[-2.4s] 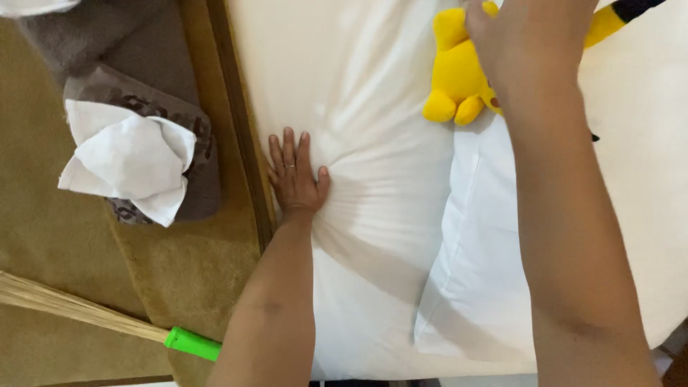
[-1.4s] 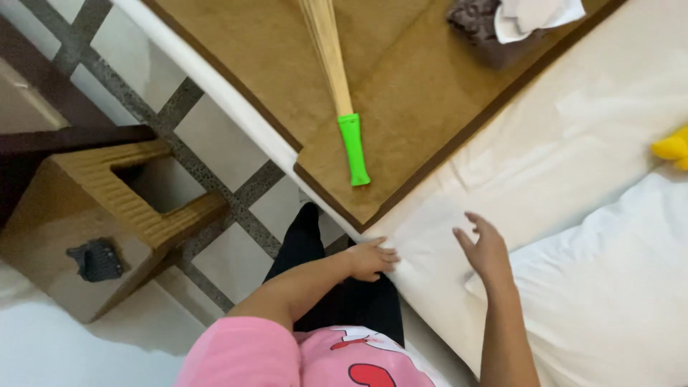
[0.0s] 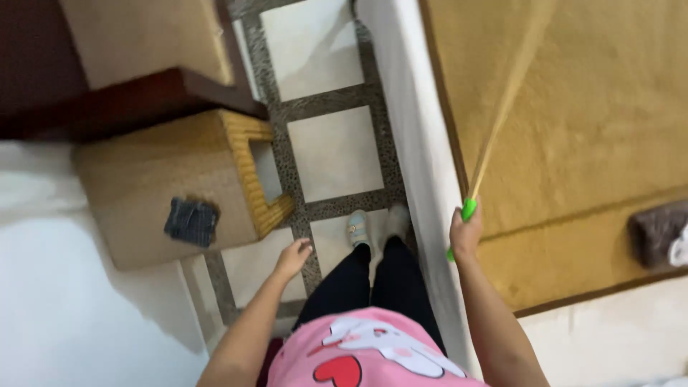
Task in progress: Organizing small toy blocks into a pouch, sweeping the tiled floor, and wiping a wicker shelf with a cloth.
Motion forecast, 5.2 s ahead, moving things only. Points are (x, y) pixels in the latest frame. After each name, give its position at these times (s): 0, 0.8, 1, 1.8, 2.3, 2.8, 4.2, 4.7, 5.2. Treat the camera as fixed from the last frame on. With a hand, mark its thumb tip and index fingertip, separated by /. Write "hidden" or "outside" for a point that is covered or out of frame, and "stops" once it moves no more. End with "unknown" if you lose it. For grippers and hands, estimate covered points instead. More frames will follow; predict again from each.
stick broom with green handle: (492, 134) outside outside outside outside stops
left hand: (310, 247)/(307, 239) (284, 136)/(276, 130) (256, 111)/(240, 109) (173, 60)/(133, 85) (176, 73)/(144, 98) (186, 40)/(165, 57) outside outside outside
right hand: (452, 210)/(468, 195) (404, 65)/(396, 34) outside outside outside outside outside outside outside

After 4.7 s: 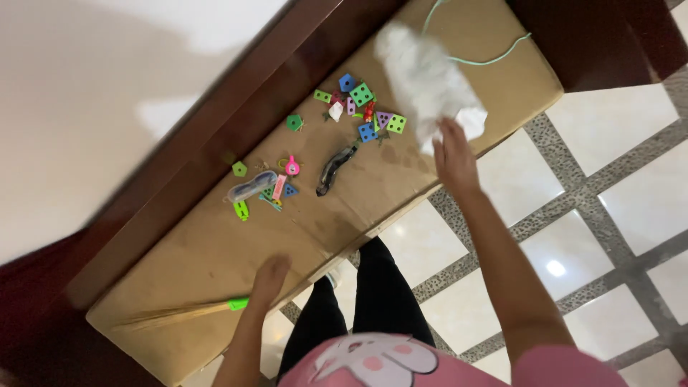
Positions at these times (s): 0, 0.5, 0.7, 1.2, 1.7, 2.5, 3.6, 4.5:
white drawstring pouch: (430, 86) (345, 240) (296, 249) (205, 323) (239, 330) (238, 289) (225, 250) (230, 257)
long curved black toy: (335, 169) (335, 169) (335, 169) (335, 169) (335, 169) (335, 169) (267, 235) hidden
left hand: (289, 261)/(289, 256) (285, 213)/(293, 205) (261, 259)/(260, 238) (240, 353)/(236, 336) (207, 352)/(197, 353) (235, 329)/(225, 296) (252, 269)/(232, 253) (258, 274)/(238, 259)
right hand: (436, 141)/(441, 123) (389, 318)/(383, 303) (374, 309)/(372, 295) (234, 317)/(245, 296) (293, 307)/(299, 293) (298, 259)/(299, 253) (291, 232)/(273, 208) (248, 243)/(240, 242)

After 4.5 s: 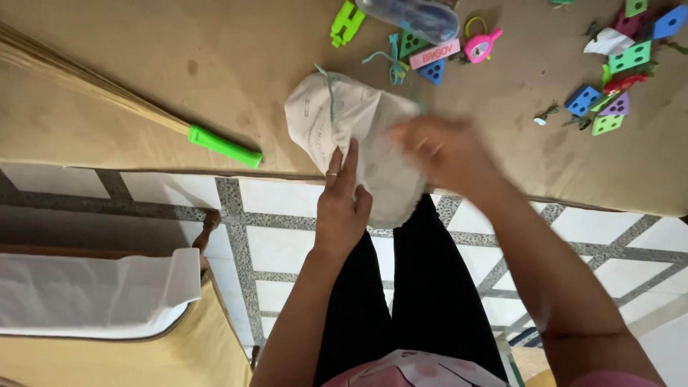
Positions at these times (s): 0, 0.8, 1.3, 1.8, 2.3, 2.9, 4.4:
white drawstring pouch: (357, 140) (289, 140) (304, 142) (308, 149) (315, 144) (321, 140) (278, 150)
long curved black toy: hidden (278, 118) (290, 115) (298, 139) (303, 133) (309, 130) hidden
clear blue plastic case: (411, 14) (463, 46) (311, 159) (289, 122) (296, 118) (305, 111) (267, 117)
round pink toy with ring: (480, 45) (480, 45) (480, 45) (480, 45) (424, 51) (464, 76) hidden
green triangle block: (412, 43) (412, 43) (412, 43) (412, 43) (412, 43) (450, 62) (292, 134)
left hand: (361, 189)/(351, 143) (276, 207)/(262, 167) (291, 202)/(274, 159) (292, 201)/(272, 157) (301, 201)/(284, 157) (312, 196)/(297, 149) (266, 207)/(236, 166)
right hand: (402, 143)/(392, 129) (456, 90)/(487, 47) (342, 189)/(332, 149) (411, 87)/(412, 70) (368, 72)/(425, 23) (431, 67)/(447, 56) unknown

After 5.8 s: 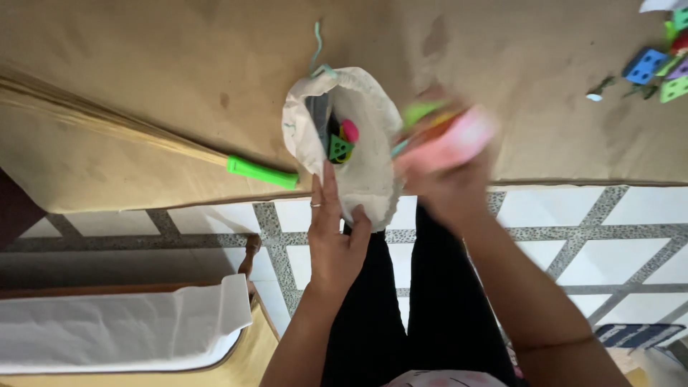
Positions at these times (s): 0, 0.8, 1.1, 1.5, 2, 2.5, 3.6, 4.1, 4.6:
white drawstring pouch: (342, 145) (384, 130) (407, 119) (360, 127) (482, 96) (532, 75) (600, 57) (572, 76) (562, 80)
clear blue plastic case: (318, 116) (362, 99) (389, 91) hidden hidden hidden hidden hidden hidden
round pink toy with ring: (349, 131) (403, 112) hidden hidden hidden hidden hidden hidden hidden
lime green plastic clip toy: (423, 111) (387, 115) (417, 111) (453, 101) (501, 86) hidden hidden hidden hidden
pink rectangular stick: (446, 148) (385, 154) (407, 148) (391, 144) hidden hidden hidden hidden hidden
small teal toy scissors: (400, 147) (370, 137) (394, 127) hidden hidden hidden hidden hidden hidden
blue triangle block: hidden (455, 104) (495, 96) (537, 91) (614, 82) outside outside hidden hidden
blue square block: (645, 66) (645, 66) (645, 66) (645, 66) (645, 66) (645, 66) (650, 53) (559, 118) (534, 107)
lime green square block: (675, 89) (675, 89) (675, 89) (675, 89) (675, 89) (675, 89) hidden hidden (438, 130)
purple triangle block: outside outside outside outside outside outside hidden hidden (467, 121)
left hand: (360, 210)/(325, 166) (396, 201)/(364, 156) (405, 192)/(381, 147) (361, 193)/(313, 152) (486, 178)/(487, 120) (539, 167)/(543, 106) (586, 147)/(609, 79) (565, 168)/(573, 104) (552, 165)/(547, 104)
right hand: (399, 155)/(422, 107) (434, 110)/(440, 97) (460, 100)/(466, 82) (389, 115)/(384, 100) (494, 112)/(494, 98) (570, 106)/(604, 67) (635, 60)/(664, 31) (566, 141)/(579, 76) outside

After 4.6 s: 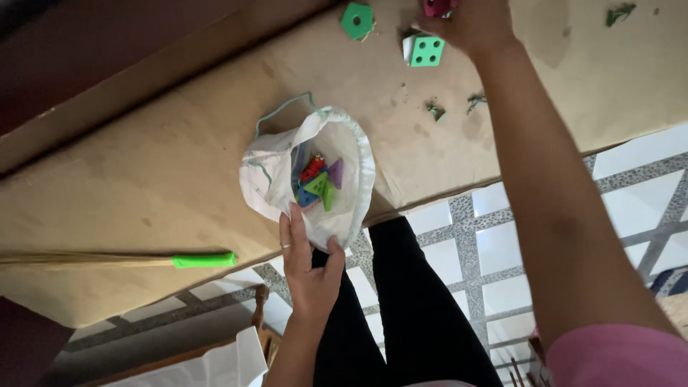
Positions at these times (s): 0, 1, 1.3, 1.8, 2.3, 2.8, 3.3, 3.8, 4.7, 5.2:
white drawstring pouch: (310, 174) (306, 171) (309, 174) (308, 173) (306, 176) (316, 195) (328, 202) (381, 158) (408, 140) (392, 149)
green square block: (427, 51) (389, 167) (298, 211) (306, 202) (300, 217) (328, 240) (354, 260) (417, 217) (530, 139) (484, 129)
red square block: (435, 6) (383, 129) (305, 179) (312, 175) (310, 180) (322, 189) (334, 198) (386, 159) (417, 149) (402, 150)
lilac rectangular block: hidden hidden (307, 162) (320, 159) (317, 164) (327, 187) (348, 175) (405, 129) hidden hidden
blue pentagon block: hidden (459, 43) (459, 43) (413, 77) (398, 77) stops
left hand: (334, 239)/(294, 204) (337, 234)/(295, 200) (332, 239)/(292, 206) (336, 236)/(295, 202) (335, 237)/(297, 204) (339, 263)/(306, 230) (338, 262)/(307, 228) (405, 219)/(381, 183) (427, 207)/(401, 169) (397, 217)/(355, 183)
right hand: (419, 28)/(438, 7) (371, 160)/(379, 146) (381, 140)/(383, 132) (408, 97)/(411, 63) (411, 89)/(417, 63) (328, 234)/(327, 200) (433, 101)/(486, 65) (431, 122)/(423, 102) outside outside

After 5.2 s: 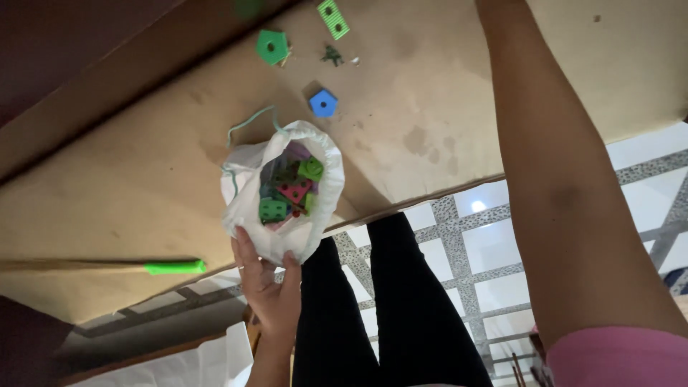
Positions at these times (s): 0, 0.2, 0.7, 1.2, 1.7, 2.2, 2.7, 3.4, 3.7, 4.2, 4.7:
white drawstring pouch: (283, 191) (277, 201) (236, 233) (169, 249) (189, 256) (191, 255) (176, 255) outside outside outside outside
green square block: (273, 210) (266, 214) (227, 233) (151, 255) (172, 264) (175, 264) hidden hidden hidden hidden hidden
red square block: (294, 191) (287, 196) (252, 224) (174, 241) (192, 251) (194, 249) (180, 258) hidden hidden hidden hidden
blue pentagon block: (323, 103) (323, 103) (323, 103) (323, 103) (323, 103) (323, 103) (297, 112) hidden hidden hidden hidden
green pentagon block: (272, 46) (272, 46) (272, 46) (272, 46) (275, 57) (303, 74) (327, 88) hidden hidden hidden hidden
lime green rectangular block: (333, 18) (333, 18) (285, 117) (212, 264) hidden hidden hidden hidden hidden hidden hidden
small yellow toy figure: hidden (400, 25) (342, 82) (271, 151) (182, 237) (184, 236) (170, 243) hidden hidden hidden hidden
left hand: (291, 256)/(237, 228) (287, 264)/(231, 238) (237, 296)/(176, 279) (197, 316)/(142, 300) (211, 313)/(156, 295) (214, 311)/(161, 291) (209, 312)/(156, 295) outside outside outside outside
right hand: outside (407, 0)/(408, 10) (336, 65)/(320, 50) (210, 257)/(199, 254) (253, 96)/(234, 77) (347, 67)/(333, 51) (290, 120)/(286, 111) (196, 315)/(206, 293) outside/(188, 382) outside outside

